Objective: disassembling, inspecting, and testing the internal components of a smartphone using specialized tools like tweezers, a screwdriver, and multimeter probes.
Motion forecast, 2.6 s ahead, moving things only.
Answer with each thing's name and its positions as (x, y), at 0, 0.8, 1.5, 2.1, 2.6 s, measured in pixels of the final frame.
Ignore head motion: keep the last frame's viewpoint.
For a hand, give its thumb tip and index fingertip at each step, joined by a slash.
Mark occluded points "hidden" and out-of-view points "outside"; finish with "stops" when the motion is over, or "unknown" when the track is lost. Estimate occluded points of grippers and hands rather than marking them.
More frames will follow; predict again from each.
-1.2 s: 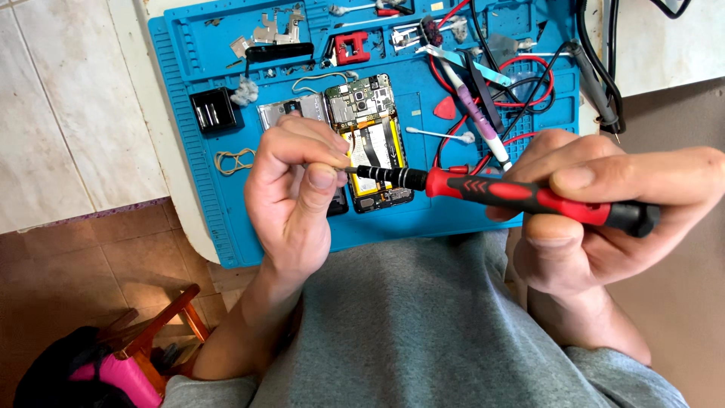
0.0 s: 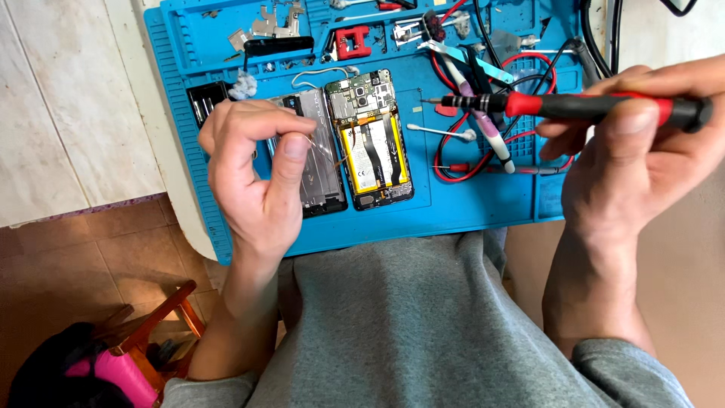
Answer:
red and black screwdriver: (570, 107) (466, 128) (542, 95) (513, 96) (486, 91)
left hand: (297, 135)/(306, 130) (308, 134)/(313, 128) (337, 150)/(314, 113) (366, 237)/(346, 89) (383, 218)/(344, 82)
right hand: (639, 113)/(638, 84) (473, 122)/(494, 111) (590, 86)/(595, 73) (549, 86)/(555, 72) (507, 91)/(539, 75)

